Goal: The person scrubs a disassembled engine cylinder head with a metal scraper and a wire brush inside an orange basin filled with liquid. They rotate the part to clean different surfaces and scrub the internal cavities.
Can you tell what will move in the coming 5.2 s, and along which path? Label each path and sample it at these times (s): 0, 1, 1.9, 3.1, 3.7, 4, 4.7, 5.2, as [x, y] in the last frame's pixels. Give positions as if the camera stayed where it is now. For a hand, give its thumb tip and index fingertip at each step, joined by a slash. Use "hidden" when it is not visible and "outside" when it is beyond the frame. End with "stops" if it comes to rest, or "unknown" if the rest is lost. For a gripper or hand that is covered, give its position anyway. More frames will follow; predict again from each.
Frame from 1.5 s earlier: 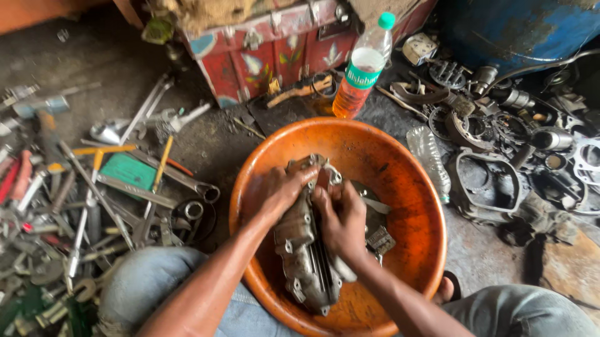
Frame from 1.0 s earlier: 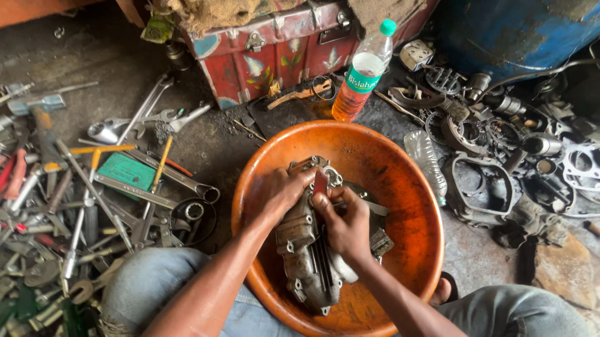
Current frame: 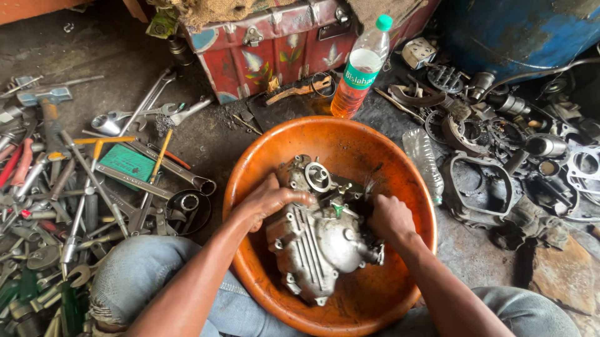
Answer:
silver engine cylinder head: [317, 232] [318, 237] [320, 244] [320, 239] [316, 242] [320, 246] [331, 243] [332, 238]
left hand: [310, 202]/[300, 182] [318, 205]/[272, 179] [317, 205]/[288, 191] [314, 202]/[291, 193] [311, 202]/[291, 194] [305, 205]/[287, 196] [310, 213]/[294, 199] [308, 217]/[295, 203]
right hand: [372, 219]/[372, 212] [305, 154]/[309, 140] [281, 162]/[316, 146] [276, 171]/[304, 153] [268, 168]/[312, 150] [255, 165]/[309, 153] [256, 165]/[287, 172] [277, 178]/[288, 175]

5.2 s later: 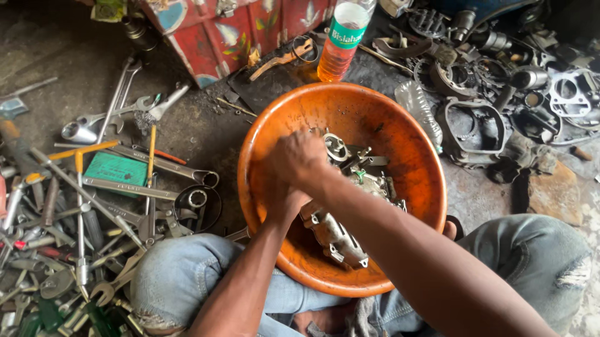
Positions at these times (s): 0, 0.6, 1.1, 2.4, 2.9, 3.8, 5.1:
silver engine cylinder head: [341, 201] [338, 193] [313, 166] [340, 166] [337, 168] [347, 179] [356, 177]
small reddish-brown scraper: hidden [332, 108] hidden [375, 124] [373, 125] [374, 124] hidden
left hand: [315, 186]/[299, 176] [346, 177]/[297, 131] [324, 173]/[333, 94] [366, 150]/[347, 104] [360, 153]/[340, 95] [362, 172]/[315, 106] [389, 167]/[349, 95]
right hand: [281, 153]/[290, 149] [349, 110]/[340, 106] [355, 180]/[355, 179] [390, 124]/[383, 118] [390, 124]/[384, 117] [391, 121]/[382, 115] [404, 132]/[398, 125]

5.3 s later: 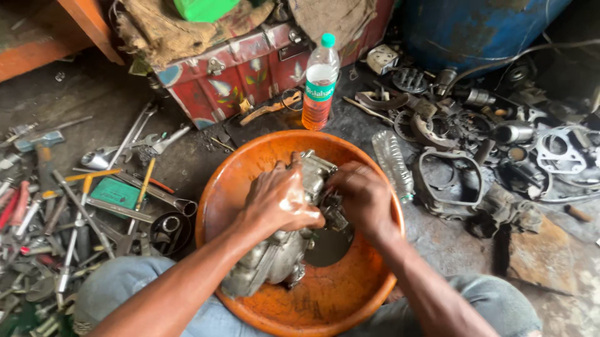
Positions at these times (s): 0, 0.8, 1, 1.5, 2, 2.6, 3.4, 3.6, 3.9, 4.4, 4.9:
silver engine cylinder head: [285, 225] [278, 223] [279, 227] [276, 222] [278, 221] [281, 220] [279, 223] [277, 223] [278, 224] [276, 221] [273, 223]
small reddish-brown scraper: hidden hidden hidden hidden hidden hidden [314, 157] [314, 164] [313, 163] [322, 146] [323, 154]
left hand: [317, 219]/[287, 152] [315, 211]/[285, 169] [317, 213]/[285, 165] [315, 212]/[281, 150] [317, 217]/[292, 165] [315, 216]/[292, 153] [307, 214]/[291, 166] [303, 218]/[293, 155] [302, 219]/[295, 163] [299, 214]/[292, 160] [294, 215]/[290, 154]
right hand: [346, 186]/[332, 180] [322, 173]/[326, 170] [324, 167]/[328, 166] [323, 168]/[331, 172] [326, 162]/[331, 163] [344, 166]/[350, 164] [325, 172]/[325, 160] [325, 174]/[326, 163] [326, 177]/[330, 173] [323, 169]/[333, 172] [326, 173]/[334, 174]

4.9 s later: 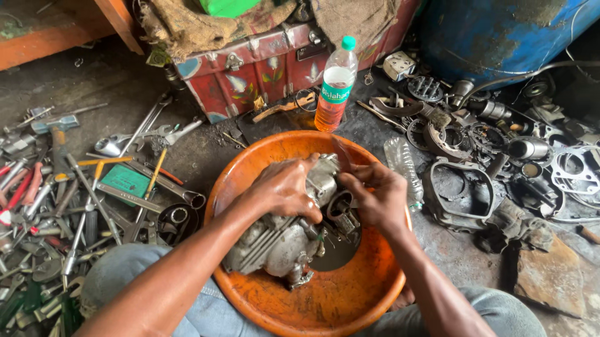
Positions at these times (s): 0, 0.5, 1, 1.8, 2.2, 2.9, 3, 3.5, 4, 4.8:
silver engine cylinder head: [289, 222] [308, 225] [310, 228] [305, 232] stops
small reddish-brown scraper: [342, 157] [360, 151] [319, 168] [336, 182] [332, 179] [333, 168] [333, 168] [332, 159] [334, 169] [333, 186]
left hand: [311, 215]/[309, 155] [309, 221]/[298, 154] [322, 215]/[297, 159] [334, 207]/[299, 155] [334, 206]/[297, 155] [331, 209]/[300, 158] [330, 209]/[300, 162] [328, 210]/[296, 161] [330, 210]/[299, 161] [336, 211]/[315, 164]
right hand: [344, 176]/[352, 178] [356, 169]/[364, 166] [335, 173]/[338, 165] [361, 174]/[349, 167] [359, 177]/[349, 167] [345, 178]/[344, 171] [345, 172]/[345, 169] [343, 171]/[347, 171] [349, 173]/[350, 170] [359, 177]/[352, 169]

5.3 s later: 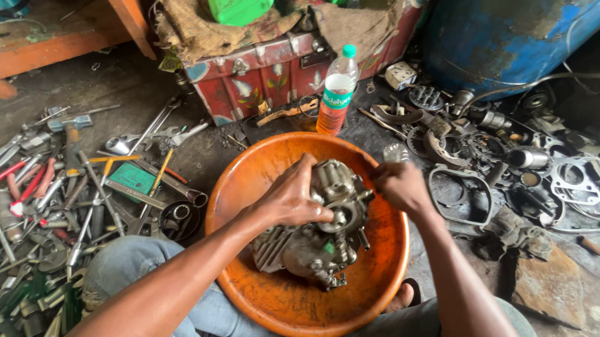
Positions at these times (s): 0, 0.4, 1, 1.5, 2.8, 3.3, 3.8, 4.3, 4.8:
silver engine cylinder head: [312, 225] [322, 218] [316, 217] [317, 210] [310, 207] [309, 205] [310, 205] stops
small reddish-brown scraper: [368, 171] [371, 172] [376, 172] [380, 173] [332, 148] [331, 150] [343, 160] [340, 160] [350, 168]
left hand: [328, 216]/[308, 158] [319, 229]/[312, 164] [327, 216]/[333, 155] [345, 205]/[333, 148] [335, 189]/[329, 144] [325, 177]/[323, 143] [330, 183]/[324, 143] [334, 188]/[320, 141] [334, 188]/[320, 140]
right hand: [382, 181]/[373, 178] [350, 227]/[352, 224] [373, 217]/[375, 213] [386, 183]/[388, 181] [342, 164]/[337, 141] [325, 170]/[344, 143] [343, 174]/[341, 178] [347, 177]/[345, 168] [353, 186]/[350, 167]

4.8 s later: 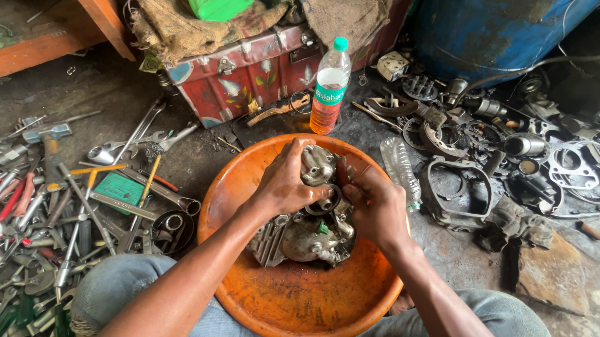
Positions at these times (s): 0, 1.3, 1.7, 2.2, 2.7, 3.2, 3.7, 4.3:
small reddish-brown scraper: [343, 172] [343, 199] [345, 193] [346, 186] [339, 183] [334, 206] [338, 208] [364, 209]
left hand: [328, 193]/[310, 142] [327, 188]/[309, 141] [322, 185]/[304, 144] [325, 187]/[305, 144] [323, 182]/[304, 143] [321, 182]/[302, 143] [320, 181]/[302, 142] [323, 198]/[312, 148]
right hand: [347, 191]/[343, 171] [349, 197]/[341, 190] [347, 206]/[335, 199] [352, 190]/[349, 191] [347, 199]/[337, 188] [343, 215]/[330, 207] [349, 229]/[335, 215] [367, 217]/[363, 204]

